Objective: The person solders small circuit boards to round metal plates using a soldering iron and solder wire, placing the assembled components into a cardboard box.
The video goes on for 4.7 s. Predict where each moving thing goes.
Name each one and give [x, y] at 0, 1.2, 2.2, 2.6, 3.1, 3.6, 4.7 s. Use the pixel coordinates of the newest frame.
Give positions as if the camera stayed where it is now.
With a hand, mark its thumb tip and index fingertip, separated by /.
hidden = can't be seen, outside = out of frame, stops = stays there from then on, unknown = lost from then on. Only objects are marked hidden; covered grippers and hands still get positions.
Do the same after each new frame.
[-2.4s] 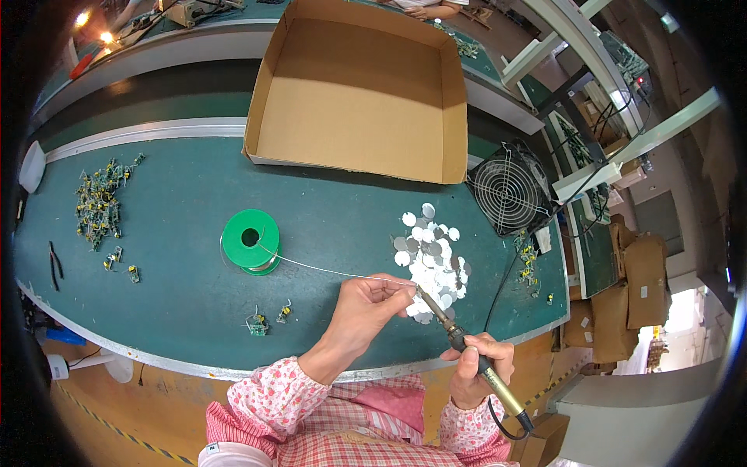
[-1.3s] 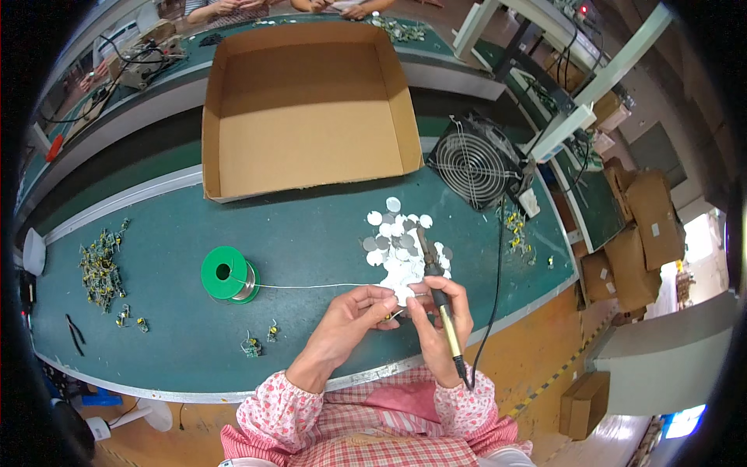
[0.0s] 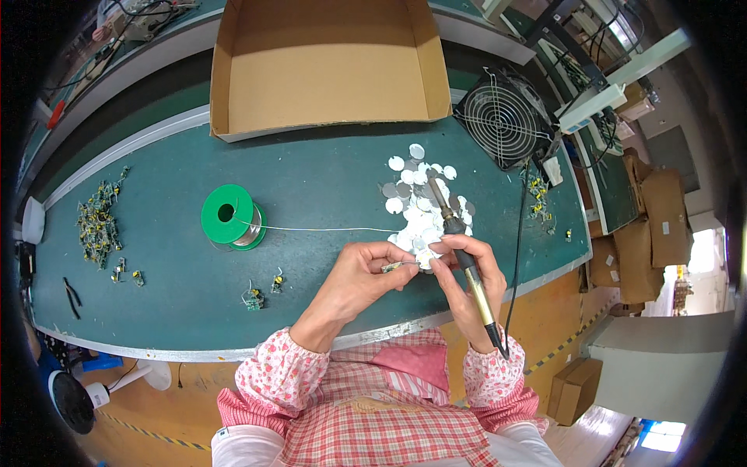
soldering iron: [463, 256] [451, 306] [484, 295] [432, 300] [459, 300] [465, 272] [473, 282]
small green circuit board: [390, 267] hidden [308, 121] stops
round white metal plate: [426, 259] [416, 228] [284, 122] stops
small green circuit board: [278, 281] [278, 281] [273, 279] [389, 299] [410, 314] hidden hidden
left hand: [415, 269]/[416, 264] [399, 237]/[398, 234] [281, 278]/[274, 265] [383, 304]/[384, 290] [408, 318]/[409, 307] [393, 305]/[393, 301] [421, 289]/[416, 284]
right hand: [436, 261]/[448, 237] [443, 307]/[450, 298] [478, 292]/[477, 282] [398, 308]/[416, 288] [423, 306]/[439, 292] [436, 268]/[447, 261] [439, 287]/[455, 279]

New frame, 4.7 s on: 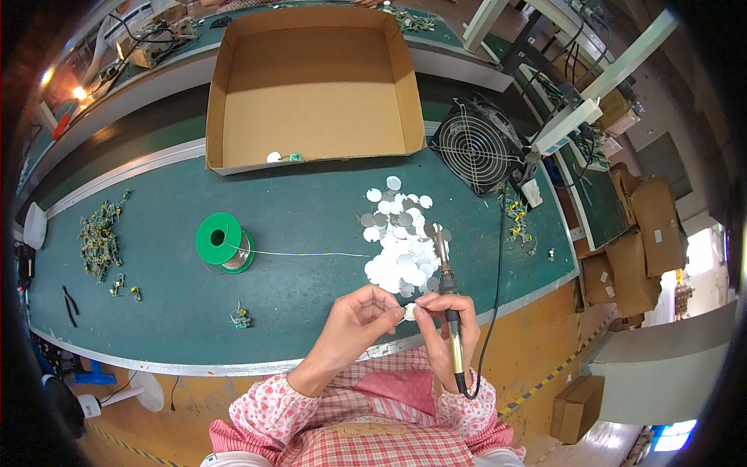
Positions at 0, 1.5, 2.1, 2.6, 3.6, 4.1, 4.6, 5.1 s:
soldering iron: [449, 304] [458, 322] [435, 321] [436, 320] [426, 326] [436, 322] [427, 322] [429, 320]
round white metal plate: [411, 312] [386, 271] [383, 266] [394, 267] [384, 263] stops
left hand: [399, 312]/[395, 308] [376, 270]/[378, 269] [373, 266]/[376, 263] [378, 269]/[382, 268] [373, 267]/[376, 263] [372, 270]/[374, 266] [369, 261]/[373, 258] [372, 263]/[375, 262]
right hand: [417, 310]/[431, 302] [451, 322]/[452, 310] [430, 317]/[428, 308] [429, 315]/[427, 306] [416, 323]/[418, 310] [429, 323]/[427, 311] [416, 322]/[414, 307] [419, 319]/[418, 304]

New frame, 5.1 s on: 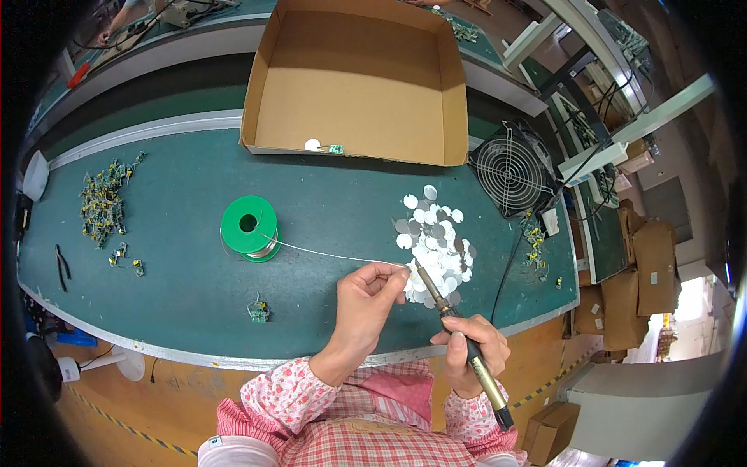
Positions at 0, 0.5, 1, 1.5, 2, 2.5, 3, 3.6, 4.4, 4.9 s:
soldering iron: [460, 334] [457, 335] [465, 337] [457, 300] [458, 306] [456, 313] [453, 305] [479, 331] [450, 344] [469, 316]
small green circuit board: hidden hidden hidden hidden [376, 308] [374, 314] [381, 311] [377, 278] [384, 283] [385, 230]
round white metal plate: [417, 270] [416, 270] [414, 270] [415, 296] [408, 305] [407, 309] [413, 306] [407, 262] [413, 265] [417, 215]
left hand: [404, 270]/[406, 268] [403, 268]/[405, 265] [401, 271]/[403, 268] [412, 301]/[412, 295] [413, 314]/[411, 310] [413, 321]/[411, 316] [409, 316]/[409, 310] [399, 273]/[399, 269] [402, 272]/[403, 269] [430, 247]/[413, 223]
right hand: [451, 333]/[451, 318] [446, 333]/[448, 318] [455, 334]/[456, 322] [430, 303]/[449, 284] [436, 307]/[448, 291] [434, 316]/[445, 299] [431, 309]/[443, 289] [478, 331]/[476, 320] [442, 340]/[447, 331] [467, 310]/[466, 302]

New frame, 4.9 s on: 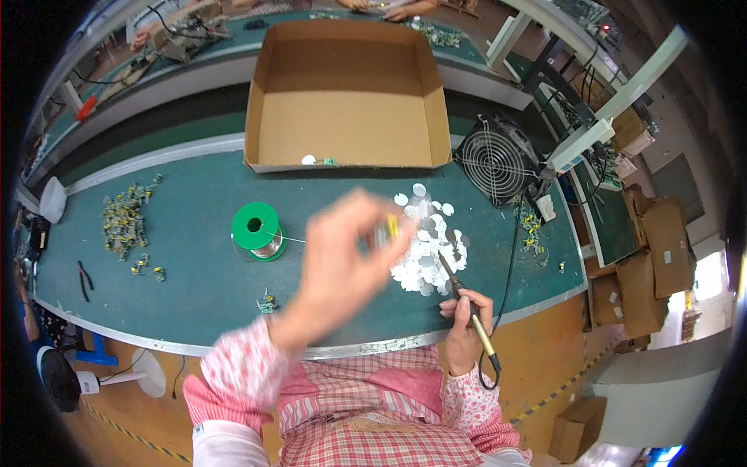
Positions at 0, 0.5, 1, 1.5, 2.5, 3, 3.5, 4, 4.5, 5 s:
soldering iron: [467, 304] [461, 304] [457, 301] [462, 300] [429, 321] [459, 322] [438, 287] [435, 301] [451, 306] [447, 301]
small green circuit board: [383, 231] [374, 119] stops
round white metal plate: [411, 215] [384, 132] stops
small green circuit board: [267, 305] [267, 305] [267, 305] [271, 299] [400, 321] [424, 336] [368, 310] hidden hidden hidden
round white metal plate: hidden hidden hidden hidden hidden hidden hidden [406, 297] [421, 304] [419, 296]
left hand: [411, 234]/[394, 214] [402, 383]/[398, 359] [433, 397]/[423, 384] [282, 297]/[268, 289] [386, 315]/[386, 307] [413, 341]/[411, 324] [385, 320]/[384, 316] [383, 302]/[383, 303] [408, 305]/[403, 303] [406, 296]/[408, 294]
right hand: [464, 297]/[463, 291] [453, 292]/[448, 285] [449, 291]/[443, 282] [453, 288]/[451, 278] [406, 320]/[420, 306] [426, 331]/[447, 315] [420, 286]/[428, 271] [409, 300]/[422, 289] [423, 310]/[440, 294] [422, 302]/[437, 289]

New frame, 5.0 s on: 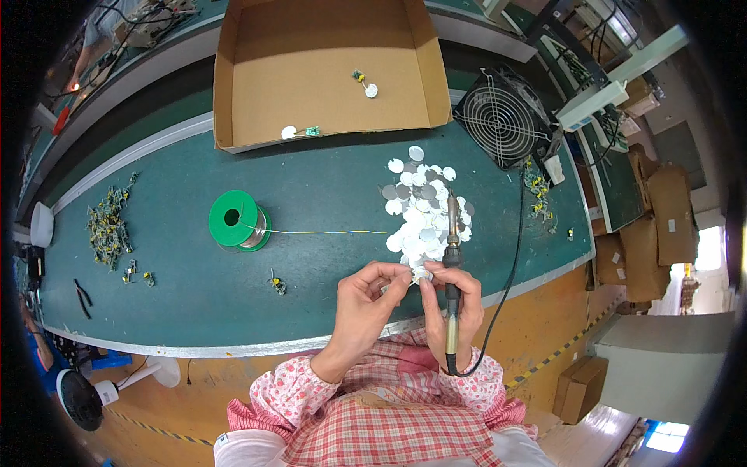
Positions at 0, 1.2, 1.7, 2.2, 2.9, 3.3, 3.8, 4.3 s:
soldering iron: [452, 280] [450, 300] [462, 294] [451, 256] [458, 270] [453, 264] [474, 297] [458, 299]
small green circuit board: hidden hidden hidden hidden [383, 277] [382, 275] [371, 251] [375, 251]
round white metal plate: [421, 274] [416, 243] [409, 245] [418, 256] [418, 265] [418, 265] [403, 231] [408, 228]
left hand: [407, 275]/[409, 272] [391, 243]/[393, 239] [387, 248]/[390, 245] [407, 273]/[407, 265] [410, 284]/[407, 282] [405, 279]/[404, 273] [387, 242]/[389, 239] [389, 242]/[391, 238]
right hand: [424, 281]/[440, 268] [451, 301]/[445, 290] [456, 292]/[453, 278] [426, 263]/[442, 240] [434, 277]/[446, 254] [431, 274]/[437, 248] [469, 287]/[471, 280] [453, 294]/[458, 286]

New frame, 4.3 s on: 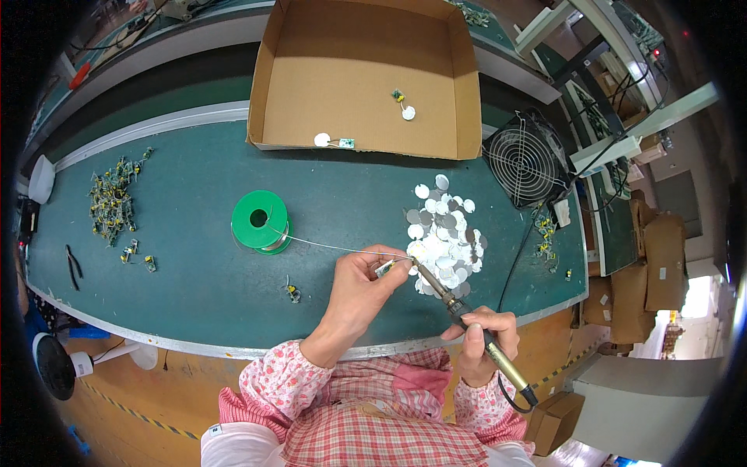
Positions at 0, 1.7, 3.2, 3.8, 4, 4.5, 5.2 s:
soldering iron: [469, 326] [508, 330] [463, 327] [454, 279] [464, 299] [469, 319] [464, 313]
small green circuit board: [384, 269] [370, 96] stops
round white metal plate: [417, 250] [386, 111] stops
small green circuit board: [292, 292] [292, 292] [423, 330] [395, 308] [403, 312] hidden hidden
round white metal plate: hidden hidden hidden [420, 278] [425, 301] [428, 319] [426, 313]
right hand: [467, 321]/[470, 314] [515, 326]/[509, 319] [434, 323]/[451, 314] [429, 277]/[438, 270] [434, 299]/[448, 288] [435, 318]/[450, 310] [436, 311]/[443, 304]

